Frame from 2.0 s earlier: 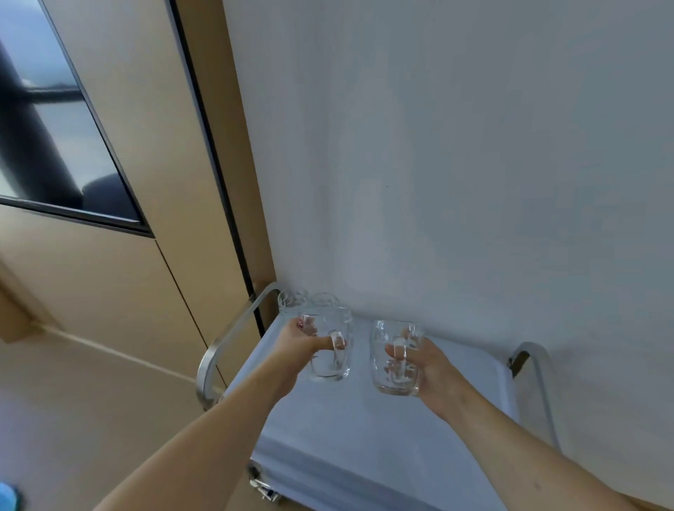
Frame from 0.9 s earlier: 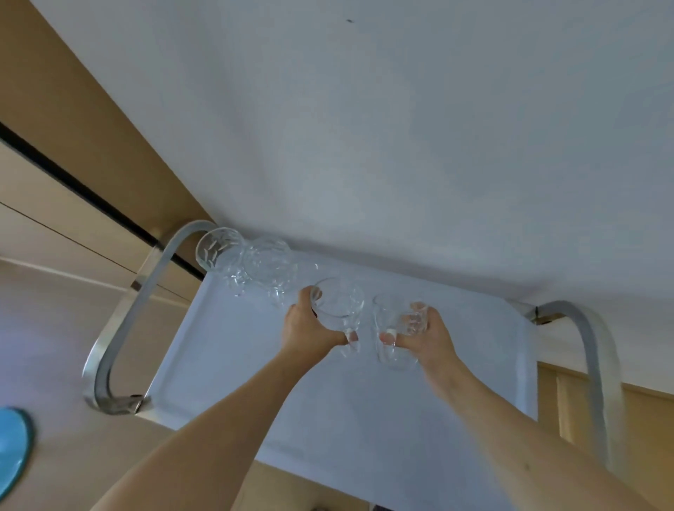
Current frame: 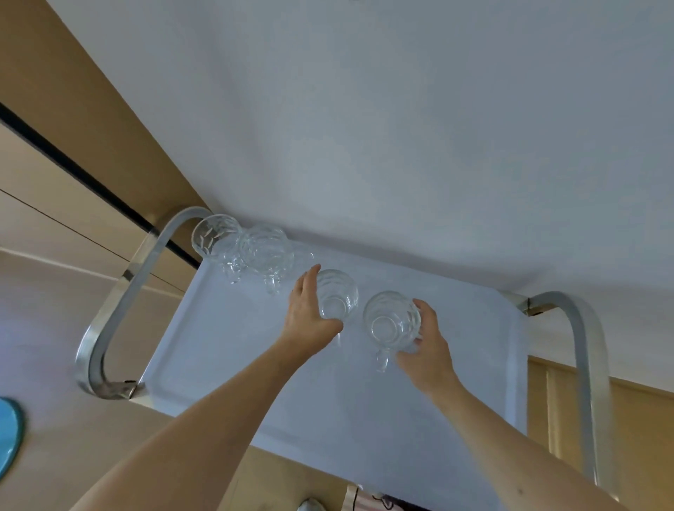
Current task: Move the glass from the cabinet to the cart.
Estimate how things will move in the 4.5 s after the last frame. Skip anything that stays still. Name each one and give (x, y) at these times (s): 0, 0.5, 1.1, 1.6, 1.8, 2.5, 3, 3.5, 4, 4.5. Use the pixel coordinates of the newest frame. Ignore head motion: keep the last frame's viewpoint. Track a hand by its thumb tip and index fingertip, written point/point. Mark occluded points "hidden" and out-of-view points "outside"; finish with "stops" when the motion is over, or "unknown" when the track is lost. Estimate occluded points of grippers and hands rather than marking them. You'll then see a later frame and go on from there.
clear glass mug with handle: (335, 296) (339, 288) (324, 257) (323, 258) (323, 258) (322, 269) (322, 269) hidden hidden hidden
clear glass mug with handle: (391, 321) (385, 310) (367, 274) (369, 272) (369, 272) (371, 271) (371, 271) (371, 271) hidden hidden
left hand: (332, 326)/(316, 267) (342, 315)/(328, 257) (330, 276)/(311, 231) (327, 281)/(309, 243) (329, 279)/(311, 233) (336, 259)/(317, 191) (369, 294)/(349, 149) unknown
right hand: (389, 351)/(409, 303) (365, 336)/(400, 290) (349, 296)/(382, 253) (350, 295)/(385, 251) (348, 295)/(390, 249) (361, 286)/(411, 223) (392, 337)/(504, 222) unknown

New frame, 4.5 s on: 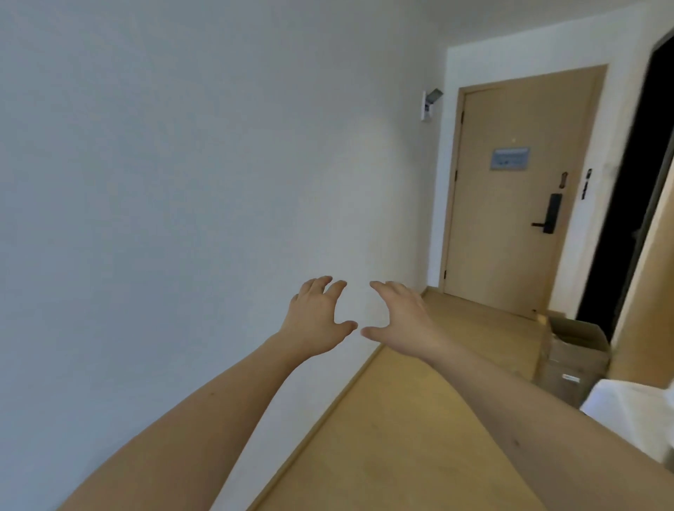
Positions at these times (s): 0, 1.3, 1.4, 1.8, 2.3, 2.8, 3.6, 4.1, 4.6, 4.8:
left hand: (355, 320)/(341, 278) (479, 300)/(485, 274) (489, 303)/(497, 278) (542, 301)/(549, 277) (636, 307)/(648, 284) outside outside outside outside outside
right hand: (360, 328)/(373, 280) (482, 315)/(507, 295) (491, 317)/(517, 297) (546, 313)/(576, 297) (633, 318)/(673, 304) outside outside outside outside outside

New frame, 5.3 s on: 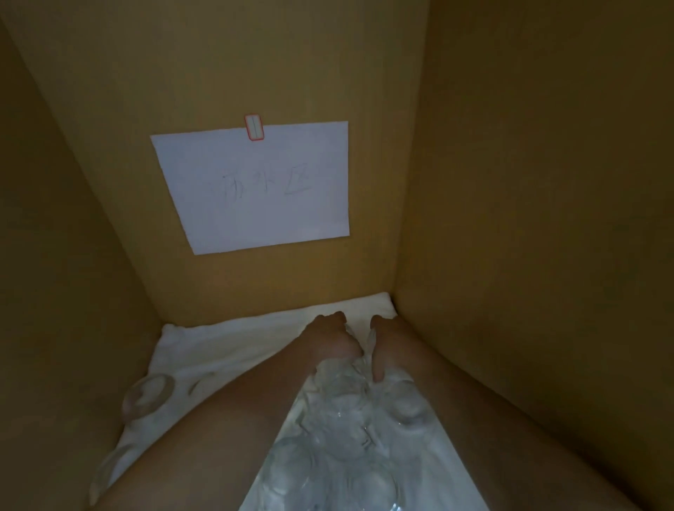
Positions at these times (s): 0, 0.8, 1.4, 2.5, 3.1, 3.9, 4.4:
clear glass mug with handle: (348, 342) (267, 287) (175, 276) (66, 485) hidden hidden hidden
clear glass mug with handle: (373, 342) (364, 287) (352, 279) (398, 494) hidden hidden hidden
left hand: (362, 352)/(346, 327) (284, 280)/(260, 255) (149, 279)/(167, 264) outside/(134, 454) unknown
right hand: (376, 381)/(375, 335) (332, 294)/(373, 255) (371, 269)/(360, 269) outside unknown

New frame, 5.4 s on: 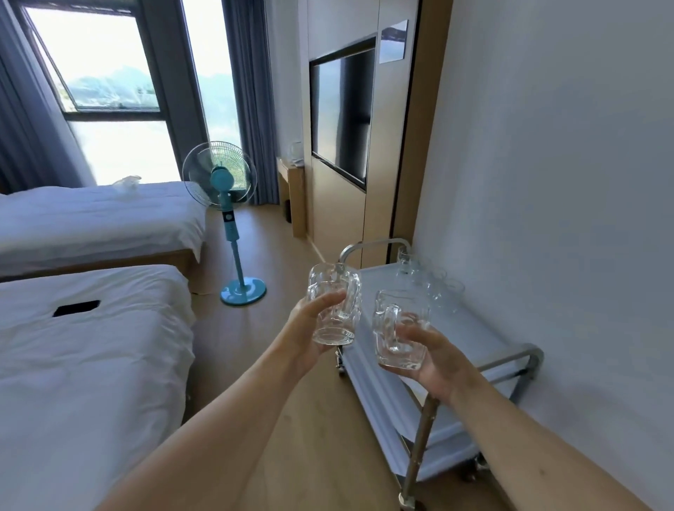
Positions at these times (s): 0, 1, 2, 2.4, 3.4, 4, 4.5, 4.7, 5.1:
clear glass mug with handle: (335, 303) (372, 260) (403, 285) (407, 297) (427, 323) (426, 332) (422, 328) (424, 330) (436, 332)
clear glass mug with handle: (401, 329) (420, 280) (424, 300) (434, 320) (454, 342) (451, 350) (450, 349) (449, 343) (457, 345)
left hand: (350, 300)/(349, 294) (389, 252)/(379, 254) (398, 267)/(407, 274) (404, 275)/(410, 283) (426, 314)/(430, 297) (422, 326)/(430, 304) (417, 324)/(427, 297) (416, 321)/(438, 302) (424, 318)/(450, 307)
right hand: (392, 338)/(387, 318) (415, 274)/(414, 270) (409, 283)/(417, 287) (415, 298)/(429, 305) (431, 327)/(460, 331) (429, 340)/(459, 332) (425, 336)/(468, 339) (425, 325)/(470, 335) (438, 330)/(476, 333)

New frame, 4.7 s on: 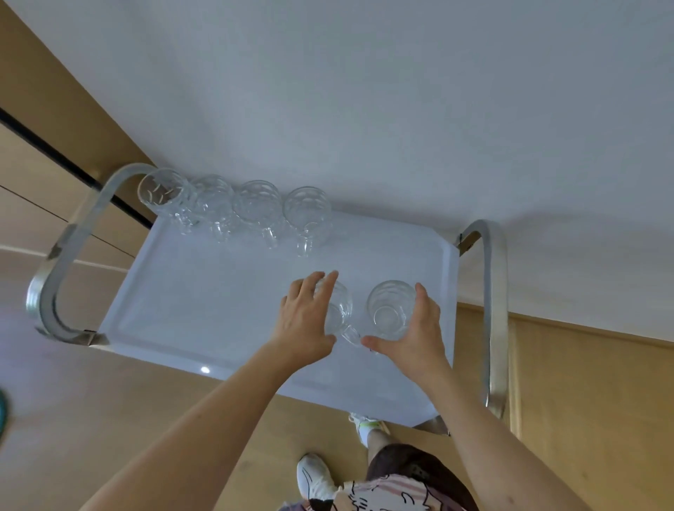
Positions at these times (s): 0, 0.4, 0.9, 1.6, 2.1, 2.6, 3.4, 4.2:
clear glass mug with handle: (334, 309) (349, 296) (371, 252) (366, 231) stops
clear glass mug with handle: (391, 309) (398, 299) (410, 257) (406, 235) stops
left hand: (333, 337)/(329, 270) (342, 322)/(353, 261) (359, 263)/(378, 212) (351, 245)/(364, 183) (316, 233)/(328, 187) (333, 234)/(327, 177) (362, 240)/(369, 184) (470, 220)/(502, 141)
right hand: (360, 340)/(417, 283) (379, 324)/(418, 271) (393, 278)/(428, 227) (389, 254)/(424, 203) (352, 236)/(371, 181) (372, 240)/(410, 186) (389, 244)/(422, 195) (478, 247)/(544, 188)

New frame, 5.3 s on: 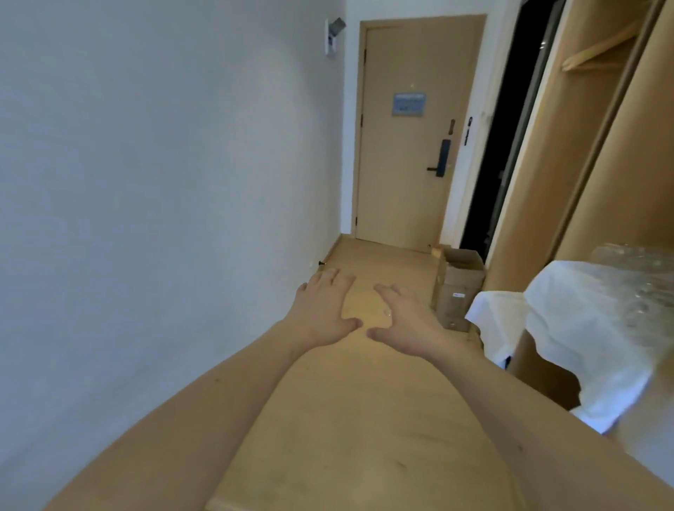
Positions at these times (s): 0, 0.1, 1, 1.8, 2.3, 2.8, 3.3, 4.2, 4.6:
left hand: (362, 320)/(352, 272) (386, 315)/(378, 267) (437, 254)/(446, 231) (525, 246)/(535, 228) (570, 247)/(585, 228) (594, 241)/(618, 228) (607, 238)/(634, 227) (658, 253)/outside (653, 264)/outside
right hand: (364, 331)/(376, 282) (385, 324)/(399, 277) (440, 263)/(461, 242) (520, 251)/(543, 237) (569, 255)/(595, 243) (591, 249)/(627, 242) (601, 251)/(640, 246) (652, 256)/outside (644, 264)/outside

